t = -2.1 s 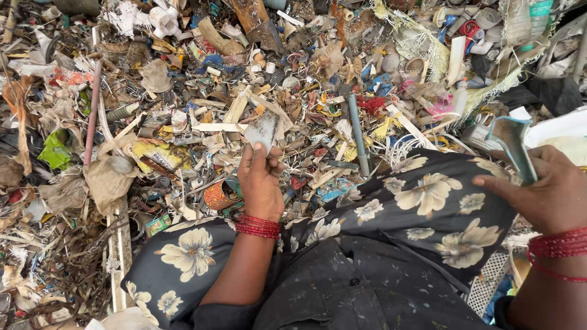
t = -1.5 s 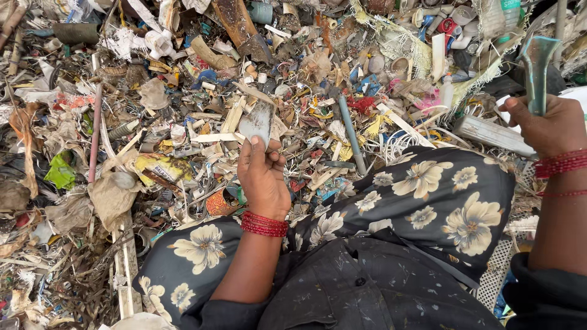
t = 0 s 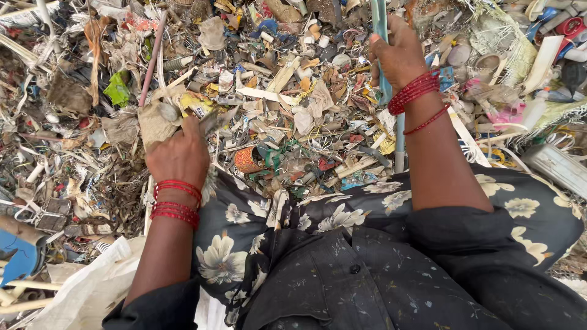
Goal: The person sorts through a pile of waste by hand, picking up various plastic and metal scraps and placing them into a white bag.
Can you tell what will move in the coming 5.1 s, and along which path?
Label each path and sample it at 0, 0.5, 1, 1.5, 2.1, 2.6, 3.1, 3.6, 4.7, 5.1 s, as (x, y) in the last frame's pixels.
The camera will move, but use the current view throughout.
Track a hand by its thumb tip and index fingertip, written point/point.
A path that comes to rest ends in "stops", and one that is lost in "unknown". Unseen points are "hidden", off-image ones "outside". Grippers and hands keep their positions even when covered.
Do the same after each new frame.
flat grey plastic scrap: (207, 123) (264, 115) (306, 82) (310, 85) (310, 84) (294, 48) (101, 189) hidden hidden hidden
long teal plastic piece: (380, 41) (353, 41) (328, 91) (331, 94) (326, 91) (360, 41) (416, 10) (404, 26) (363, 89) (357, 98)
left hand: (200, 126)/(191, 136) (261, 128)/(256, 123) (309, 91)/(309, 81) (310, 93)/(311, 86) (310, 93)/(316, 88) (290, 88)/(284, 55) (73, 215)/(73, 202) (94, 248)/(73, 238) (279, 96)/(269, 85) (278, 90)/(271, 77)
right hand: (370, 38)/(373, 24) (359, 68)/(360, 43) (349, 127)/(340, 80) (363, 125)/(342, 84) (365, 118)/(338, 77) (366, 100)/(359, 55) (415, 63)/(432, 3) (427, 69)/(421, 17) (353, 80)/(352, 71) (385, 99)/(362, 92)

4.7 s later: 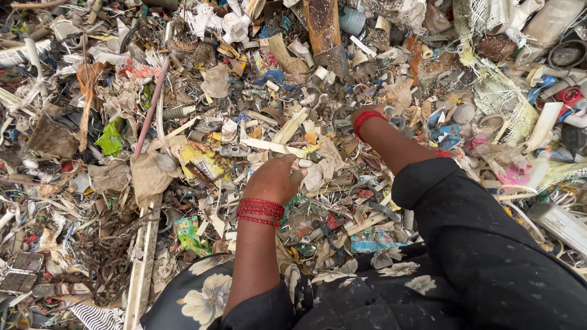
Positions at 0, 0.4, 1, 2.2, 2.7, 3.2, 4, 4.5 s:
long teal plastic piece: (384, 156) (373, 157) (296, 193) (465, 168) (491, 153) (434, 156) (407, 143) (389, 132)
small white pipe fitting: hidden hidden hidden hidden hidden (324, 134) (356, 156) (341, 150)
left hand: (305, 172)/(293, 157) (306, 169)/(296, 152) (280, 140)/(273, 128) (314, 146)/(314, 133) (323, 141)/(320, 134) (327, 144)/(331, 137) (362, 169)/(350, 144) (341, 159)/(329, 132)
right hand: (365, 136)/(364, 127) (401, 161)/(377, 151) (319, 190)/(308, 183) (473, 190)/(451, 152) (497, 176)/(478, 141) (434, 193)/(432, 153) (421, 177)/(418, 139) (418, 189)/(414, 141)

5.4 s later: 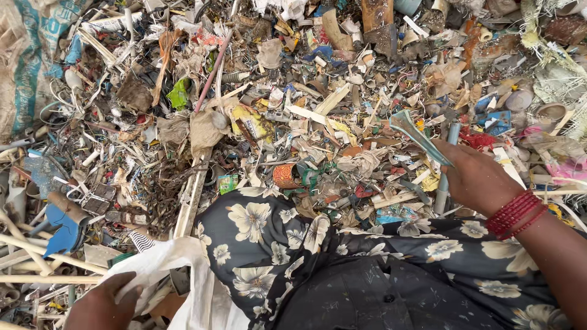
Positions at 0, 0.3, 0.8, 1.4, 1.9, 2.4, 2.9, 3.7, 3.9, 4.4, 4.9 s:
long teal plastic piece: (422, 140) (425, 152) (462, 103) (366, 12) (392, 37) (426, 68) (584, 76) outside outside (580, 66) (471, 96)
large broken tan pipe: (337, 32) (337, 32) (337, 32) (337, 32) (358, 45) (363, 43) (363, 43) (363, 43) (363, 43) (362, 27) (390, 100)
left hand: (144, 288)/(136, 270) (171, 257)/(156, 243) (452, 169)/(445, 127) (355, 33)/(353, 31) (336, 70)/(329, 67) (404, 93)/(409, 84) (361, 90)/(361, 76) (347, 94)/(342, 68) (350, 72)/(350, 57) (345, 38)/(340, 48) (331, 61)/(336, 71)
right hand: (444, 168)/(432, 135) (424, 169)/(418, 143) (456, 131)/(459, 113) (490, 233)/(461, 189) (486, 232)/(461, 190) (480, 144)/(486, 111) (541, 102)/(531, 99) (552, 107)/(536, 106) (570, 103)/(550, 103) (546, 95)/(528, 95) (451, 112)/(449, 105)

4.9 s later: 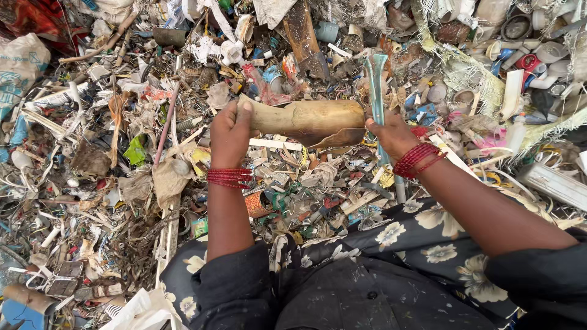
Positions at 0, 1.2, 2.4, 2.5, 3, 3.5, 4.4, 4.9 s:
long teal plastic piece: (377, 103) (347, 117) (322, 160) (330, 128) (329, 128) (355, 90) (337, 159) (339, 191)
large broken tan pipe: (312, 122) (298, 118) (304, 122) (305, 129) (295, 112) (304, 106) (257, 91) (257, 89)
left hand: (247, 102)/(256, 109) (288, 129)/(299, 121) (289, 144)/(297, 130) (292, 146)/(299, 131) (284, 128)/(277, 115) (290, 125)/(281, 113) (244, 111)/(236, 117) (239, 109)/(237, 116)
right hand: (366, 119)/(364, 113) (340, 142)/(346, 131) (354, 160)/(330, 144) (364, 137)/(349, 129) (360, 136)/(347, 116) (355, 111)/(357, 90) (353, 172)/(345, 157) (340, 151)/(336, 148)

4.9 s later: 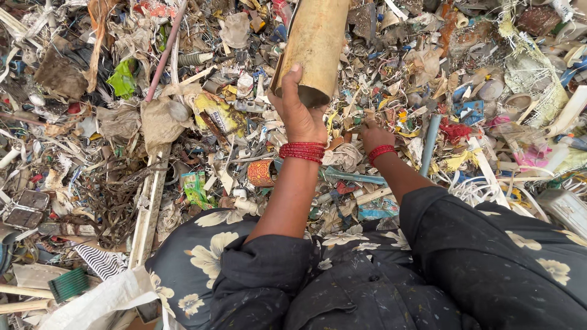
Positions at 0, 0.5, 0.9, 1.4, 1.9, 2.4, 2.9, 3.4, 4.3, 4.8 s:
large broken tan pipe: (314, 46) (308, 46) (327, 63) (383, 89) (387, 93) (385, 85) (390, 90) (398, 82) (412, 101) (416, 100)
flat rusty metal blade: (343, 140) (357, 134) (410, 126) (380, 108) (380, 117) (414, 95) (424, 75) (378, 114) (389, 109) (406, 93)
left hand: (295, 70)/(279, 74) (294, 72)/(272, 77) (309, 85)/(286, 85) (356, 113)/(337, 94) (376, 117)/(344, 90) (374, 114)/(345, 87) (376, 116)/(349, 92) (395, 132)/(353, 87) (389, 149)/(377, 100) (392, 152)/(385, 105)
right hand: (367, 134)/(363, 129) (382, 127)/(383, 125) (438, 117)/(436, 115) (422, 141)/(412, 113) (409, 138)/(412, 112) (417, 138)/(424, 103) (422, 121)/(430, 91) (421, 128)/(413, 98) (421, 128)/(416, 96) (425, 122)/(428, 93)

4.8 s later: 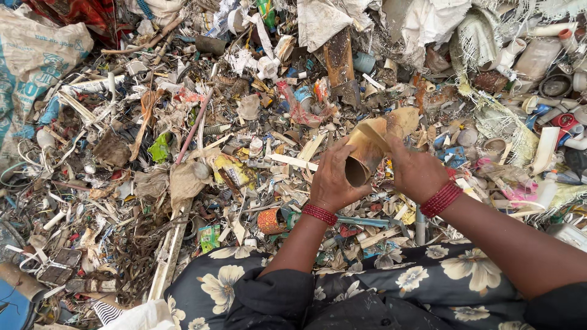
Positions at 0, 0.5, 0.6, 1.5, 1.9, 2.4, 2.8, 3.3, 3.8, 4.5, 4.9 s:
large broken tan pipe: (378, 139) (376, 141) (378, 144) (377, 132) (381, 136) (383, 141) (363, 147) (376, 182) (356, 182) (349, 178) (347, 179)
flat rusty metal blade: (374, 137) (396, 115) (393, 120) (429, 102) (445, 97) (404, 122) (371, 154) (393, 159) (360, 177) (345, 193) (365, 161)
left hand: (368, 184)/(353, 144) (366, 183)/(366, 154) (368, 183)/(367, 156) (370, 173)/(339, 137) (366, 175)/(347, 144) (372, 181)/(356, 147) (362, 172)/(324, 144) (371, 218)/(334, 174) (334, 193)/(324, 183) (337, 200)/(317, 189) (334, 201)/(315, 189)
right hand: (393, 158)/(390, 134) (408, 149)/(404, 126) (412, 142)/(411, 122) (432, 133)/(438, 117) (443, 124)/(449, 107) (428, 137)/(425, 123) (381, 187)/(386, 164) (400, 176)/(394, 173) (372, 197)/(370, 175) (371, 202)/(364, 178) (374, 192)/(372, 170)

